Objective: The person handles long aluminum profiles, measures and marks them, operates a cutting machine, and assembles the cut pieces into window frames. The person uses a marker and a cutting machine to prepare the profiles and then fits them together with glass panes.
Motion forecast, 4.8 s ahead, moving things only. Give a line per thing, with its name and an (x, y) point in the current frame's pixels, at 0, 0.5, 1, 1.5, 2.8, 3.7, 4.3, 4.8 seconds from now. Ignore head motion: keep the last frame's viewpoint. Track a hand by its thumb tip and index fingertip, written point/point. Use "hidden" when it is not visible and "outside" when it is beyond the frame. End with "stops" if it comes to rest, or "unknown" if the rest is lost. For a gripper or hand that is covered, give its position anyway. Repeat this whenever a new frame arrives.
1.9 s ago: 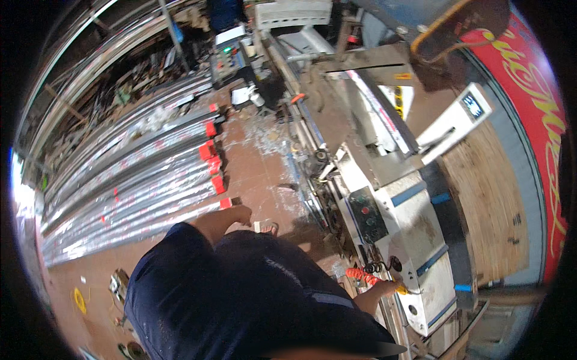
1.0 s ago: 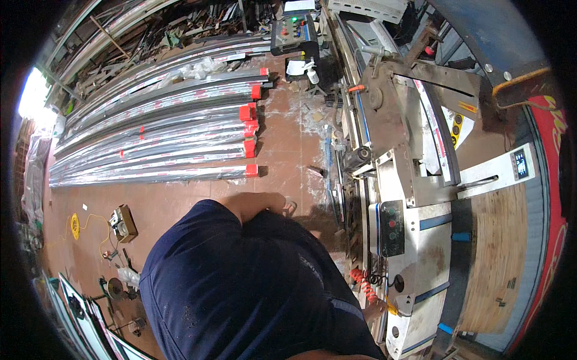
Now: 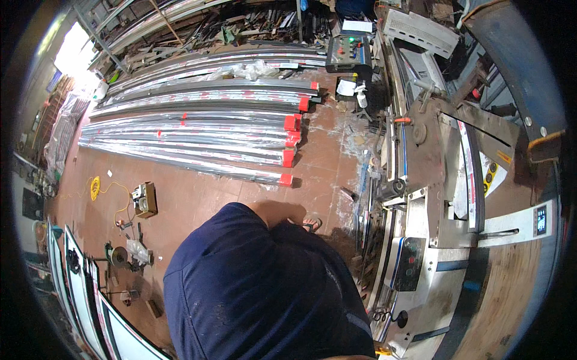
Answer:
yellow air blow gun with coiled orange hose: (382, 351) (379, 307) (369, 244) (366, 227) (399, 243) (358, 197) (352, 189) (375, 193)
left hand: (300, 229)/(296, 220) (322, 241)/(330, 233) (354, 241)/(359, 237) (355, 209)/(370, 200) (305, 228)/(310, 223) (343, 220)/(352, 204) (349, 221)/(354, 207) (355, 227)/(357, 191)
right hand: (394, 303)/(393, 304) (378, 286)/(384, 287) (360, 247)/(365, 245) (352, 238)/(361, 236) (390, 242)/(386, 230) (351, 202)/(354, 197) (344, 191)/(344, 177) (366, 192)/(372, 191)

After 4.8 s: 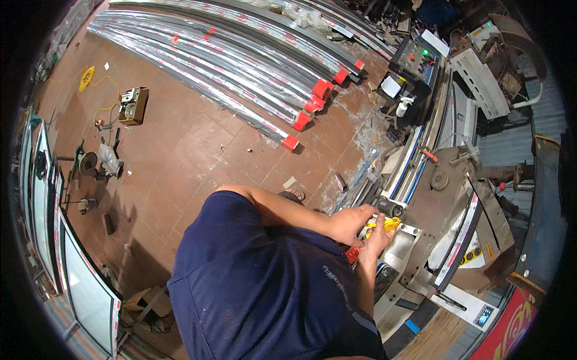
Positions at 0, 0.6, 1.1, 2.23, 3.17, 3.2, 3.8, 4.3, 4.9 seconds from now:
yellow air blow gun with coiled orange hose: (389, 224) (377, 213) (341, 218) (295, 150) (294, 150) (294, 150) (298, 154) stops
left hand: (359, 247)/(377, 215) (357, 229)/(373, 210) (337, 226)/(339, 218) (302, 165)/(302, 164) (301, 167)/(298, 168) stops
right hand: (380, 216)/(384, 217) (370, 215)/(370, 208) (368, 226)/(364, 224) (365, 297)/(358, 302) (367, 264)/(380, 272) (367, 263)/(380, 272) (367, 264)/(380, 273) (360, 274)/(375, 281) (367, 278)/(372, 282)

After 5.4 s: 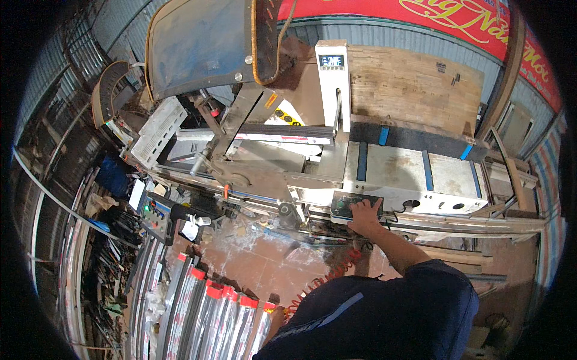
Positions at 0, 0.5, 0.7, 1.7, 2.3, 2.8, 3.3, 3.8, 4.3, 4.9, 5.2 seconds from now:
yellow air blow gun with coiled orange hose: (270, 311) (269, 311) (269, 310) (269, 310) (263, 319) (258, 327) (239, 312) (231, 268) (221, 258) (219, 258) (221, 253)
right hand: (351, 224)/(355, 209) (351, 223)/(355, 208) (350, 224)/(355, 208) (350, 223)/(356, 208) (344, 220)/(347, 209) (294, 217)/(297, 214) (284, 220)/(286, 220) (287, 221)/(289, 221) (283, 213)/(285, 212) (288, 222)/(290, 221) (286, 226)/(288, 226)

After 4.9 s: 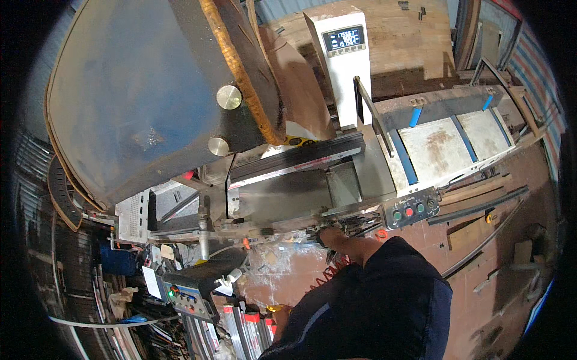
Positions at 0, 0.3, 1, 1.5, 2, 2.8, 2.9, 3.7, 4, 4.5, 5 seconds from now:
yellow air blow gun with coiled orange hose: (275, 309) (274, 303) (279, 298) (276, 309) (272, 313) (274, 298) (272, 302) (279, 288) (282, 278) stops
left hand: (291, 305)/(289, 306) (284, 296)/(285, 300) (292, 296)/(290, 297) (289, 302)/(288, 303) (286, 309)/(286, 310) (286, 297)/(286, 297) (284, 300)/(284, 299) (296, 289)/(294, 286) (294, 275)/(296, 275) (298, 279)/(297, 279) (294, 278)/(295, 281)
right hand: (326, 239)/(326, 237) (326, 245)/(327, 243) (318, 242)/(320, 240) (321, 231)/(320, 226) (326, 240)/(325, 236) (319, 243)/(316, 241) (314, 237)/(312, 233) (349, 244)/(351, 239) (397, 225)/(407, 211) (394, 227)/(409, 210) (392, 227)/(409, 209)

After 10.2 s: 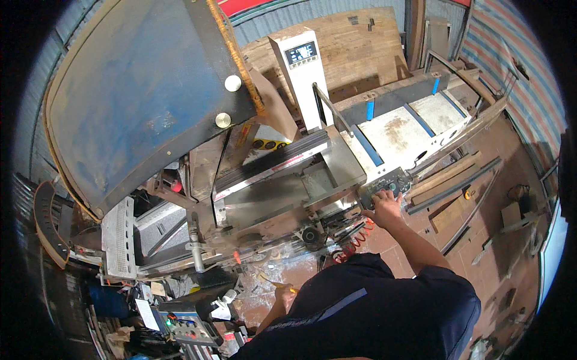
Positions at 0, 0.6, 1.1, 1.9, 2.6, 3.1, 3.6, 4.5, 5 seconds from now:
yellow air blow gun with coiled orange hose: (282, 286) (284, 286) (284, 287) (285, 286) (283, 286) (284, 294) (287, 335) (282, 330) (276, 321)
left hand: (295, 286)/(293, 287) (295, 284)/(294, 286) (296, 289)/(297, 288) (297, 287)/(297, 287) (296, 288)/(297, 288) (289, 292)/(292, 292) (305, 322)/(303, 324) (293, 325)/(292, 328) (289, 320)/(288, 322)
right hand: (365, 216)/(374, 198) (364, 214)/(375, 198) (370, 210)/(382, 193) (372, 208)/(384, 192) (367, 213)/(376, 197) (342, 226)/(343, 221) (298, 247)/(301, 243) (308, 239)/(306, 235) (309, 239)/(312, 234)

